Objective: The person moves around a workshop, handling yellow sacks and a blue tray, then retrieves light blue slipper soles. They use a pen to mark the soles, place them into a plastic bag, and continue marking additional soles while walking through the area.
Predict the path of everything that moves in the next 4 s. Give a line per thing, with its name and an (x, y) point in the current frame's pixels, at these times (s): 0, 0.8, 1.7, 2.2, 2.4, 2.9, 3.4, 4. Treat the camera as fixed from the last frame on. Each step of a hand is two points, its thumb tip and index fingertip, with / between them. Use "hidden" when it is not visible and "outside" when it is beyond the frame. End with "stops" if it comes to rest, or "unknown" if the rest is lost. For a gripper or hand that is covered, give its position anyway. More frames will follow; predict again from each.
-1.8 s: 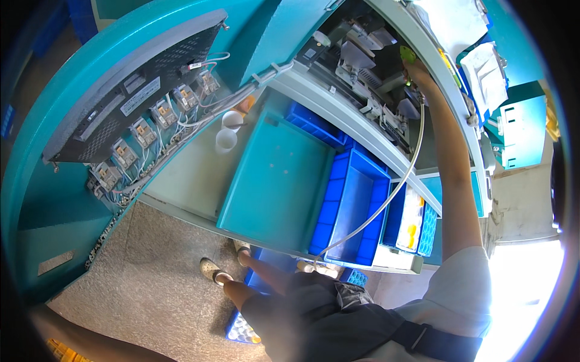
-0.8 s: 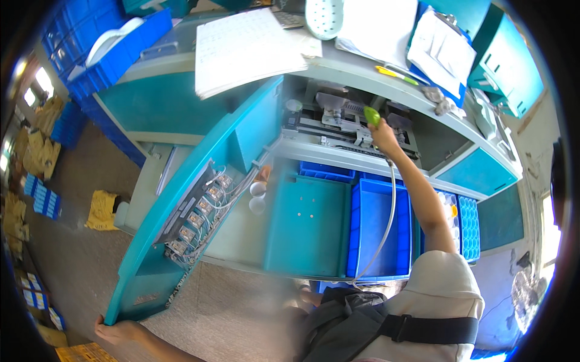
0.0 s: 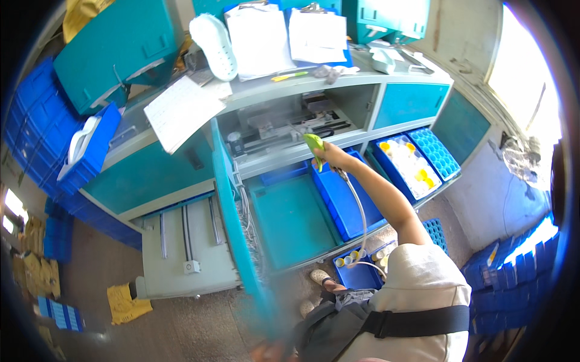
teal machine door with control panel: (234, 213) (311, 176) (309, 127) (309, 127) (309, 127) (309, 127) (309, 127) hidden
green air blow gun: (314, 145) (405, 212) (378, 144) (351, 275) (346, 281) (324, 301) (302, 317) hidden
pale mint sole with ragged edge: (214, 47) (214, 47) (214, 50) (181, 120) (184, 220) outside outside outside
left hand: (290, 344)/(282, 337) (369, 192)/(366, 179) (220, 57)/(209, 62) (199, 154)/(184, 147) (209, 252)/(192, 246) outside outside outside
right hand: (315, 150)/(316, 152) (410, 218)/(410, 213) (377, 153)/(378, 150) (356, 277)/(359, 272) (352, 291)/(355, 282) (338, 294)/(340, 288) (323, 300)/(326, 294) (205, 328)/(208, 322)

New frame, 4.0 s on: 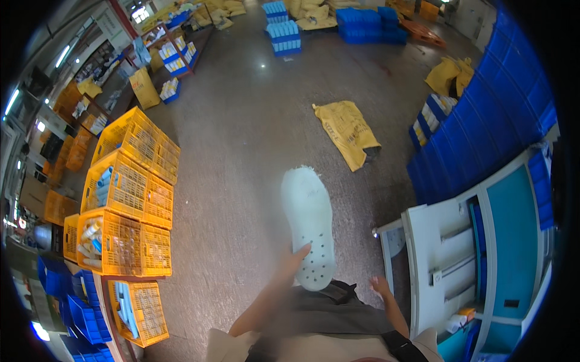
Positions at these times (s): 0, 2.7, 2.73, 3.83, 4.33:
pale mint sole with ragged edge: (309, 226) (207, 9) (208, 8) (201, 3) (204, 5)
black pen with white end: hidden outside outside (208, 1) (198, 4)
left hand: (309, 248)/(303, 238) (207, 12)/(206, 14) (208, 12)/(207, 13) (203, 4)/(202, 6) (206, 5)/(205, 6)
right hand: (369, 281)/(374, 282) outside outside (207, 2)/(207, 2) (198, 5)/(198, 4)

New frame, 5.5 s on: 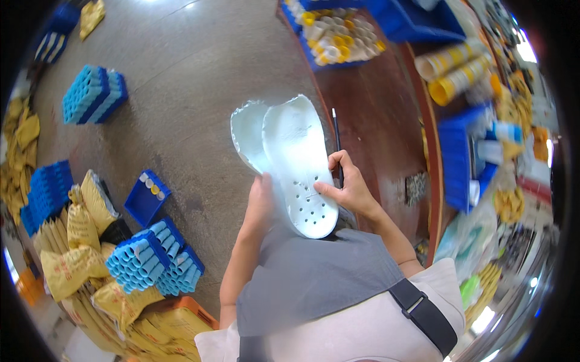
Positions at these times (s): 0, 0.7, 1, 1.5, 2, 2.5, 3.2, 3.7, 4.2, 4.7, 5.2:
pale mint sole with ragged edge: (251, 140) (153, 57) outside outside outside outside hidden hidden hidden hidden hidden
pale blue perforated sole: (300, 166) (184, 57) outside outside (429, 3) (429, 3) hidden hidden hidden hidden hidden
black pen with white end: (338, 148) outside outside outside (459, 2) hidden hidden hidden hidden hidden hidden
left hand: (268, 170)/(276, 167) (163, 51)/(178, 41) (166, 0)/(190, 1) outside outside outside unknown
right hand: (317, 186)/(329, 167) (199, 22)/(204, 5) outside outside outside unknown

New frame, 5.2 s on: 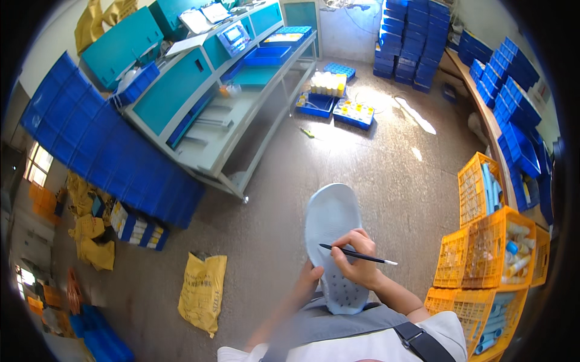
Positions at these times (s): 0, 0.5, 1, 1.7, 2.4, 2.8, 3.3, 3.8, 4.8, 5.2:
lavender-blue perforated sole: (335, 246) (311, 87) (274, 52) (244, 39) (239, 37) (239, 37) (239, 36) (239, 33) stops
black pen with white end: (357, 254) (328, 81) (283, 43) (252, 26) (247, 29) (246, 30) (246, 29) stops
left hand: (321, 267)/(327, 251) (305, 97)/(306, 106) (271, 58)/(275, 67) (248, 43)/(251, 52) (242, 44)/(244, 53) (242, 45)/(244, 55) (242, 43)/(243, 53) (243, 41)/(243, 51) (244, 28)/(242, 37) (244, 26)/(241, 36)
right hand: (335, 251)/(337, 250) (315, 83)/(317, 84) (274, 46)/(277, 45) (244, 27)/(242, 30) (240, 30)/(237, 31) (240, 31)/(237, 33) (240, 30)/(239, 32) stops

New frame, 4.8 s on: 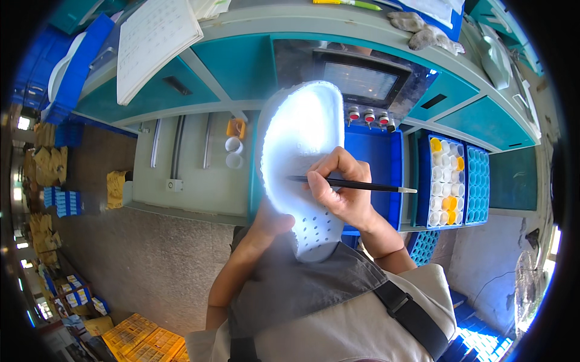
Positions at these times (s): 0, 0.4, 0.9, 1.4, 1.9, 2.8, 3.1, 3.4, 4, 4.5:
pale mint sole with ragged edge: hidden hidden hidden hidden hidden hidden (155, 247) (123, 264) (84, 265) (74, 271)
lavender-blue perforated sole: (301, 170) (302, 174) (298, 175) (295, 177) (289, 186) (215, 229) (166, 233) (118, 233) (79, 242) (68, 255)
black pen with white end: (352, 185) (355, 188) (355, 189) (355, 189) (353, 202) (257, 258) (193, 267) (129, 249) (78, 236) (64, 246)
left hand: (296, 218)/(306, 182) (299, 223)/(306, 179) (296, 225)/(301, 181) (292, 230)/(299, 179) (285, 244)/(293, 190) (216, 258)/(216, 231) (161, 266)/(157, 246) (125, 276)/(126, 264) (83, 270)/(88, 267) (73, 272)/(78, 272)
right hand: (312, 175)/(324, 177) (312, 177)/(325, 180) (311, 176)/(324, 180) (313, 175)/(325, 179) (311, 184)/(323, 191) (236, 252)/(240, 239) (171, 248)/(180, 240) (115, 240)/(128, 232) (77, 239)/(80, 236) (65, 251)/(66, 249)

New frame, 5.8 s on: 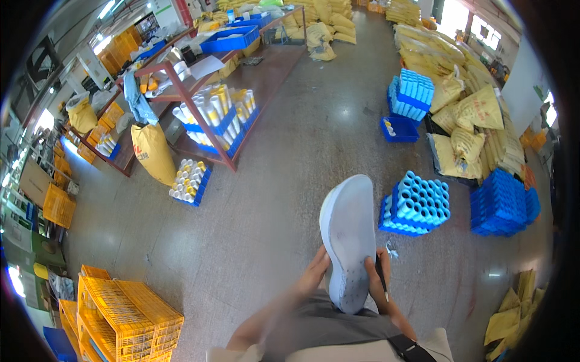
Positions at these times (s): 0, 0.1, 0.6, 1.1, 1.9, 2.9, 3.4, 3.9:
pale mint sole with ragged edge: (325, 231) (313, 200) (266, 95) (218, 84) (119, 166) (59, 208) (54, 241) (49, 258)
lavender-blue perforated sole: (350, 243) (339, 200) (253, 109) (210, 95) (116, 187) (63, 223) (54, 246) (49, 263)
black pen with white end: (382, 276) (374, 226) (285, 105) (231, 84) (125, 150) (60, 199) (47, 231) hidden
left hand: (330, 255)/(331, 242) (322, 211)/(326, 205) (259, 116)/(259, 123) (215, 96)/(218, 98) (118, 187)/(120, 189) (63, 223)/(65, 224) (53, 247)/(55, 246) (48, 264)/(50, 263)
right hand: (365, 257)/(368, 252) (357, 212)/(360, 208) (273, 107)/(274, 101) (222, 87)/(223, 86) (119, 156)/(122, 157) (59, 203)/(60, 201) (46, 235)/(48, 237) (47, 253)/(48, 253)

